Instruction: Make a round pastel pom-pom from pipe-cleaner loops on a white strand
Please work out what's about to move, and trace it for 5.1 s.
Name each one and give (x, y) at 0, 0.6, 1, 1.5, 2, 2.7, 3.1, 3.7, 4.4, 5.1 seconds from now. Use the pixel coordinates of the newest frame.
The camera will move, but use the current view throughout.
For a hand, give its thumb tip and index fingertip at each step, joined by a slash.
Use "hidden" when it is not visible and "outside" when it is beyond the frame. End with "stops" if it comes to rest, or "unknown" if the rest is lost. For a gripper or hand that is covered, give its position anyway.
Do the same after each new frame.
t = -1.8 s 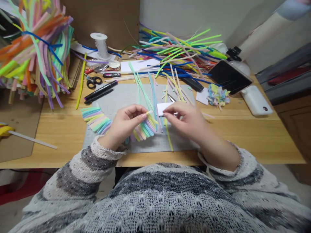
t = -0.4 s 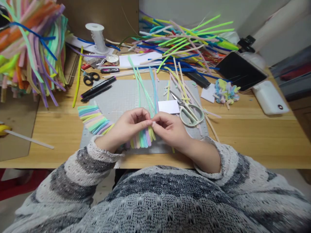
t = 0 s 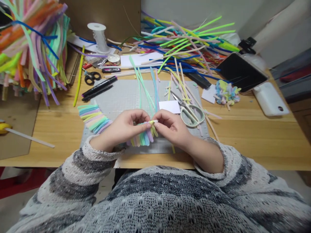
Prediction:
pastel pipe-cleaner loop strand: (135, 139) (132, 141) (106, 125) (105, 125) (107, 125) (109, 127) (131, 143) (137, 134) (137, 143) (159, 142)
left hand: (153, 126)/(149, 126) (153, 126)/(149, 128) (152, 131)/(150, 129) (150, 125)/(150, 125) (153, 124)/(150, 127) (154, 126)/(152, 129) (155, 127)/(152, 130) (115, 130)/(113, 126) (105, 136)/(103, 137) (177, 115)/(166, 117)
right hand: (152, 124)/(154, 126) (150, 127)/(154, 128) (149, 128)/(157, 129) (150, 124)/(156, 126) (152, 122)/(154, 125) (153, 126)/(155, 132) (152, 127)/(154, 131) (180, 107)/(184, 112) (178, 101)/(175, 103) (184, 108)/(180, 114)

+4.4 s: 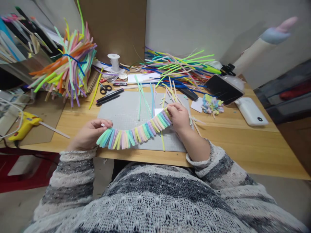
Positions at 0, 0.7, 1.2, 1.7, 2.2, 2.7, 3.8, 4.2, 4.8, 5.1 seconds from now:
pastel pipe-cleaner loop strand: (134, 137) (147, 130) (153, 132) (150, 133) (149, 134) (149, 131) (155, 112) (152, 108) (150, 113) (150, 115)
left hand: (111, 127)/(109, 128) (158, 112)/(153, 114) (159, 113)/(152, 115) (158, 112)/(152, 113) (158, 110)/(155, 110) (153, 111)/(156, 107) (162, 132)/(146, 103) (155, 122)/(141, 101) (156, 127)/(143, 101) (158, 134)/(144, 101)
right hand: (168, 107)/(167, 110) (164, 108)/(161, 112) (161, 114)/(159, 116) (158, 119)/(155, 119) (158, 118)/(157, 118) (163, 110)/(162, 112) (171, 102)/(172, 103) (170, 103)/(170, 105) (164, 107)/(167, 110) (160, 110)/(163, 113)

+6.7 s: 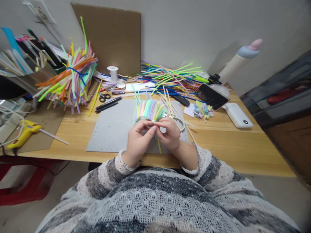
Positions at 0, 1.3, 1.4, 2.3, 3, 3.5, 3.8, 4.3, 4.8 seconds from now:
pastel pipe-cleaner loop strand: (150, 111) (141, 132) (142, 131) (140, 132) (143, 133) (140, 128) (138, 127) (132, 127) (126, 128)
left hand: (155, 128)/(155, 125) (146, 112)/(148, 117) (148, 114)/(149, 109) (125, 123)/(125, 116) (126, 129)/(124, 128) (115, 120)/(115, 121) (112, 118)/(110, 120) (105, 117)/(102, 118) (97, 115)/(95, 117)
right hand: (156, 127)/(155, 126) (156, 119)/(155, 115) (155, 119)/(155, 115) (156, 118)/(158, 113) (158, 118)/(160, 113) (162, 113)/(164, 108) (159, 113)/(166, 106) (155, 115)/(159, 112) (149, 124)/(149, 114)

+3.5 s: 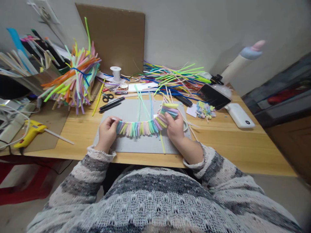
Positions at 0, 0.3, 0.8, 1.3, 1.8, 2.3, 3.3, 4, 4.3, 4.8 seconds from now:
pastel pipe-cleaner loop strand: (144, 128) (142, 128) (136, 127) (130, 128) (123, 127) (123, 128) (123, 128) (123, 129) stops
left hand: (119, 120)/(119, 121) (116, 118)/(114, 120) (109, 117)/(107, 118) (101, 115)/(99, 117) (150, 121)/(150, 118) (153, 125)/(152, 127) (154, 130)/(153, 131) (153, 128)/(151, 131) stops
right hand: (166, 113)/(168, 109) (163, 113)/(170, 106) (159, 115)/(162, 112) (153, 124)/(153, 114) (150, 126)/(155, 124) (153, 123)/(155, 129) (153, 130)/(157, 135) (153, 125)/(155, 131) (157, 128)/(161, 137) (166, 78)/(164, 78)

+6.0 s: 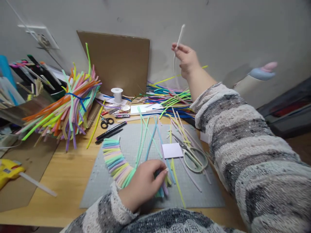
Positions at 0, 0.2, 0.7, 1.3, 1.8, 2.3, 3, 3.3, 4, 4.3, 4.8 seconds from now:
white pipe cleaner: (177, 47) (187, 35) (194, 166) (216, 180) (216, 191) (211, 189) (211, 190) (210, 190) (211, 191) (215, 192) (222, 193)
left hand: (166, 172)/(166, 174) (165, 170)/(166, 172) (162, 162)/(163, 160) (166, 168)/(165, 165) (166, 167)/(164, 166) (166, 168)/(164, 167) (166, 167)/(164, 164) (165, 166)/(164, 164) (165, 167)/(164, 167) (165, 172)/(168, 173) (163, 168)/(164, 169)
right hand: (174, 47)/(173, 45) (202, 11)/(196, 3) (173, 156)/(171, 158) (175, 165)/(169, 162) (168, 169)/(166, 170) (168, 170)/(166, 172) (168, 168)/(168, 172) (167, 168)/(167, 168) (168, 167)/(167, 171) (168, 166)/(170, 170) (166, 170)/(168, 168)

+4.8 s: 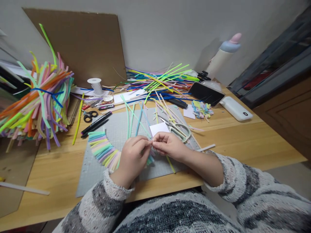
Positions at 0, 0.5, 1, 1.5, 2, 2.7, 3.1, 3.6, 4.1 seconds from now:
white pipe cleaner: (198, 151) (204, 150) (206, 150) (207, 150) (209, 150) (193, 136) (189, 184) (192, 143) (188, 135)
left hand: (150, 145)/(151, 146) (151, 147)/(155, 145) (151, 147)/(152, 141) (150, 147)/(151, 146) (152, 149)/(153, 147) (151, 154)/(151, 158) (155, 155)/(153, 160) stops
right hand: (151, 144)/(155, 144) (152, 146)/(157, 147) (152, 146)/(158, 146) (154, 148)/(159, 147) (154, 148)/(158, 151) (156, 158)/(161, 162) (158, 154)/(163, 158) (158, 158)/(162, 162) (158, 158)/(163, 162)

